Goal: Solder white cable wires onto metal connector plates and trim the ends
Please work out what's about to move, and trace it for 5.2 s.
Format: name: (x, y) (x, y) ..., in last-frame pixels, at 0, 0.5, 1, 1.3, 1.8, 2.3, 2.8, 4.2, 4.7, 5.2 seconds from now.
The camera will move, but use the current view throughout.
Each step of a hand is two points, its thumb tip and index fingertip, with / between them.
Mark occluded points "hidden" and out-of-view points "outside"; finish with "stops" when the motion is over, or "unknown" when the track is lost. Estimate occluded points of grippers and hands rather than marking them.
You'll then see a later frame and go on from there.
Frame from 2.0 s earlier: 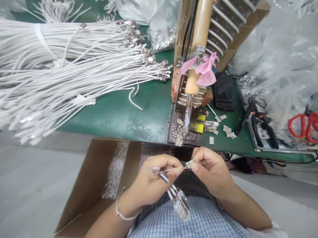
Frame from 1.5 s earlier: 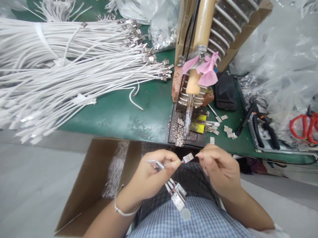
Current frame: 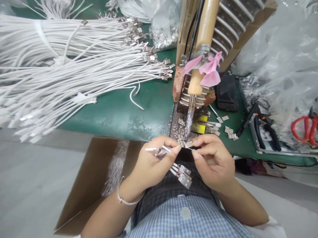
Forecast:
bunch of white cables with USB plugs: (171, 165) (173, 165) (174, 163) (175, 164) (174, 164) (174, 163) (174, 165) (159, 174) (163, 177) (174, 193)
small metal connector plate: (189, 144) (190, 142) (191, 142) (191, 142) (190, 142) (190, 141) (191, 141) (252, 146) (260, 151) (253, 150)
left hand: (176, 149)/(178, 151) (177, 149)/(178, 150) (177, 148)/(177, 150) (178, 148)/(178, 150) (177, 148)/(177, 150) (178, 147)/(178, 150) (178, 149)/(178, 151) (171, 158)/(170, 162) (173, 162)/(172, 167) (183, 171)/(180, 175)
right hand: (195, 154)/(198, 155) (195, 155)/(198, 157) (194, 153)/(198, 155) (195, 153)/(199, 155) (195, 154)/(198, 157) (194, 150)/(197, 152) (194, 152)/(198, 155) (254, 155)/(259, 159) (263, 160)/(266, 163) (242, 166)/(245, 168)

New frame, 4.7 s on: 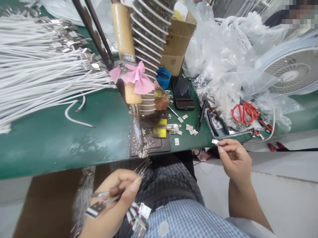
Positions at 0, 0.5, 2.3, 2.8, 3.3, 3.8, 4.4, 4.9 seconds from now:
bunch of white cables with USB plugs: (123, 205) (136, 219) hidden hidden (126, 227) (116, 236) (120, 232) (118, 233)
red-handled scissors: (243, 112) (243, 112) (243, 112) (235, 131) (224, 157) (164, 192) (163, 193) (163, 195)
left hand: (135, 182)/(135, 187) (144, 189)/(144, 194) unknown
right hand: (219, 149)/(221, 151) (202, 161)/(203, 162) (170, 186)/(173, 187) unknown

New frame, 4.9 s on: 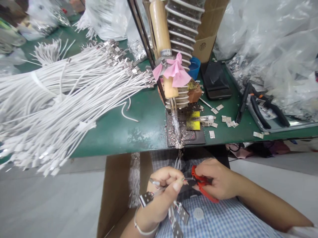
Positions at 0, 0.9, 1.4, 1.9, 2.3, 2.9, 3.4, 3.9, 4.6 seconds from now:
red-handled scissors: (200, 181) (201, 183) (210, 178) (215, 177) (197, 183) (197, 180) (197, 179) (194, 184) (196, 178)
right hand: (197, 186)/(206, 182) (199, 209)/(203, 182) (224, 194)/(200, 188) (239, 188)/(204, 191) (186, 197)/(203, 183) (187, 188)/(204, 180) (193, 178)/(205, 180) (181, 193)/(196, 186) (187, 184)/(205, 179)

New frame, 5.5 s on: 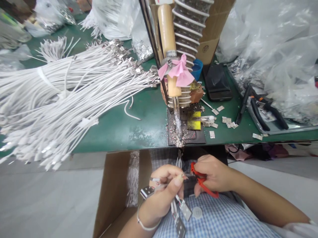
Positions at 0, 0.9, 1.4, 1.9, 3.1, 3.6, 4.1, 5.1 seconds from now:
bunch of white cables with USB plugs: (172, 197) (174, 192) (173, 195) (180, 201) outside hidden hidden (178, 235)
red-handled scissors: (199, 178) (194, 182) (274, 146) (303, 98) stops
left hand: (180, 178)/(183, 179) (178, 175)/(182, 173) (180, 174)/(184, 174) (189, 181)/(190, 182) (194, 220)/(211, 227) unknown
right hand: (191, 196)/(207, 177) (187, 193)/(192, 188) (259, 147)/(246, 131) outside (211, 192)/(188, 183) (233, 197)/(192, 181) (268, 212)/(210, 184) (206, 206)/(184, 185)

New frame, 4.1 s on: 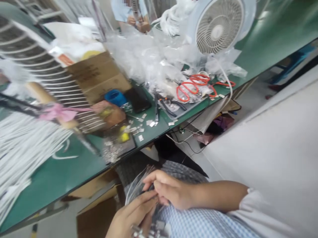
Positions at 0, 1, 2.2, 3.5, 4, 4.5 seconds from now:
bunch of white cables with USB plugs: hidden outside outside (109, 232) (109, 205) (111, 203)
right hand: (154, 184)/(143, 185) (120, 208)/(126, 201) (124, 213)/(141, 205) (121, 205)/(123, 205) (120, 182)/(124, 185) (127, 173)/(111, 180)

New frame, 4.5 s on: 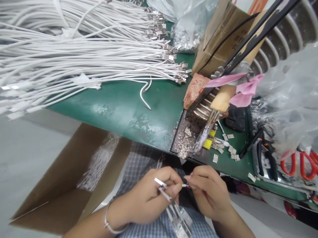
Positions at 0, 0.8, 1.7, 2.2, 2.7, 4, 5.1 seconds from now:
bunch of white cables with USB plugs: (171, 205) (168, 216) (173, 208) (169, 199) (162, 184) (169, 198) (175, 176)
small metal connector plate: (234, 157) (234, 157) (234, 157) (234, 157) (234, 153) (191, 176) (196, 156)
left hand: (179, 189)/(180, 195) (170, 199)/(186, 200) (178, 191)/(187, 191) (177, 190)/(184, 194) (177, 180)/(180, 179) (180, 178)/(180, 181) (183, 159)/(181, 163)
right hand: (195, 183)/(187, 181) (202, 194)/(197, 189) (188, 189)/(192, 192) (194, 194)/(194, 194) (233, 154)/(240, 155) (206, 185)/(200, 177) (202, 177)/(204, 177)

